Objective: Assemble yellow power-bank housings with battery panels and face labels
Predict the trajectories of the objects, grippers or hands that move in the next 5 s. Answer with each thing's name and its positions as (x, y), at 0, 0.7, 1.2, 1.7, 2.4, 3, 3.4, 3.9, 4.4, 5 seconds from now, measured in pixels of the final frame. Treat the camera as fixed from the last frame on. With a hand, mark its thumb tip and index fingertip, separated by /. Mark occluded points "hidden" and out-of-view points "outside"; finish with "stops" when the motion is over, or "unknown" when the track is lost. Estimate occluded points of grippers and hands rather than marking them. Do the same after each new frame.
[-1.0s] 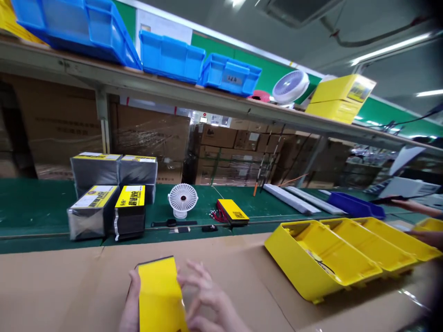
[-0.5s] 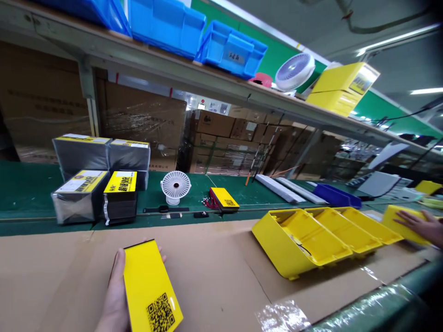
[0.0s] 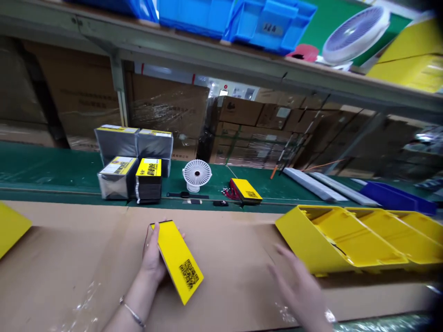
yellow QR-code panel with red wire: (178, 260) (235, 245) hidden hidden (206, 214) (198, 226) (196, 231) (203, 234) (204, 235) (203, 226)
yellow plastic housing with circuit board: (10, 229) (10, 229) outside (186, 258) (207, 278) (217, 281) (222, 286) (221, 288) (223, 292) (206, 245)
left hand: (161, 224)/(168, 219) (91, 208)/(62, 192) (91, 236)/(81, 216) (150, 227)/(159, 200) (171, 212)/(178, 209) (174, 222)/(184, 215) (176, 218)/(180, 216) (167, 229)/(173, 227) (169, 228)/(175, 227) (169, 260)/(183, 221)
right hand: (276, 271)/(280, 251) (239, 256)/(236, 249) unknown

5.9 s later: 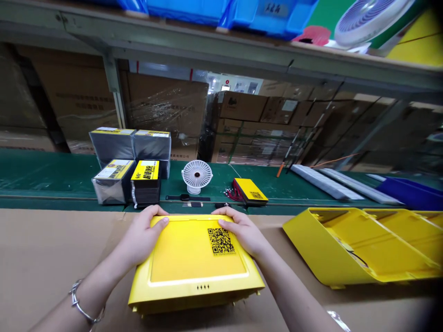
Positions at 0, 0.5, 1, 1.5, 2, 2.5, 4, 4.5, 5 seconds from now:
yellow QR-code panel with red wire: (196, 243) (197, 242) (199, 243) (228, 250) (196, 277) (196, 277) (196, 277) (196, 277) hidden
yellow plastic housing with circuit board: (196, 261) (198, 262) (199, 262) (211, 270) (194, 277) stops
yellow and black adhesive face label: (146, 170) (146, 170) (141, 180) (168, 317) outside outside (138, 257) (179, 284) (193, 238)
left hand: (168, 216)/(167, 220) (170, 204)/(165, 209) (132, 192)/(137, 190) (176, 258)/(171, 216) outside/(219, 283) (202, 316)/(247, 306) (72, 226)/(151, 202) (133, 319)/(173, 220) (184, 282)/(185, 224)
right hand: (219, 221)/(216, 215) (214, 225)/(214, 219) (215, 222)/(214, 221) (226, 223)/(222, 219) (219, 296)/(221, 307) (238, 289)/(227, 297) unknown

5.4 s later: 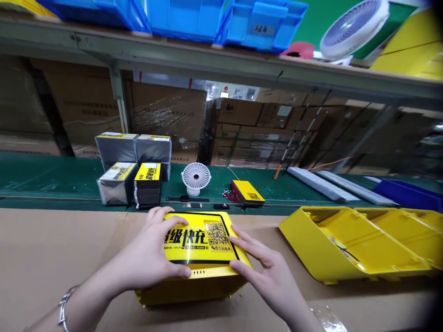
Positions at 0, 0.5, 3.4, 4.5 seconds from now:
left hand: (190, 273)/(186, 226) (180, 263)/(179, 219) (207, 282)/(208, 269) (202, 269)/(205, 263)
right hand: (231, 259)/(229, 238) (236, 262)/(231, 227) (314, 240)/(334, 221) (186, 199)/(186, 194)

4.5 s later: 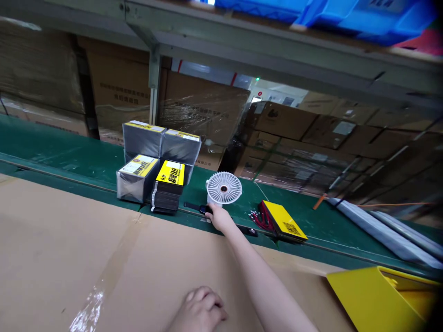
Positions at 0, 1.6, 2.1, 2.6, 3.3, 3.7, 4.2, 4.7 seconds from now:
yellow QR-code panel with red wire: (284, 220) (288, 218) (293, 233) (353, 260) outside outside (191, 312) (188, 297)
right hand: (206, 213)/(208, 206) (284, 230)/(284, 222) (303, 256)/(292, 240) outside (206, 278)/(199, 271) outside unknown

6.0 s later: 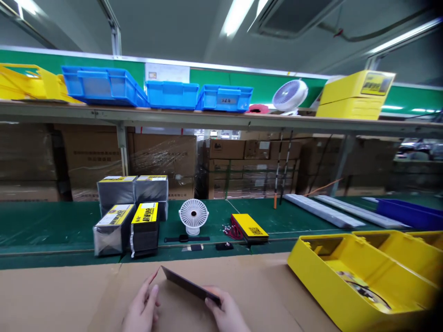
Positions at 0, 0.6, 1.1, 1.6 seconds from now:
yellow QR-code panel with red wire: (191, 286) (182, 302) (183, 304) (184, 306)
left hand: (159, 284)/(155, 272) (150, 282)/(149, 287) unknown
right hand: (204, 296)/(199, 291) (199, 305)/(194, 300) unknown

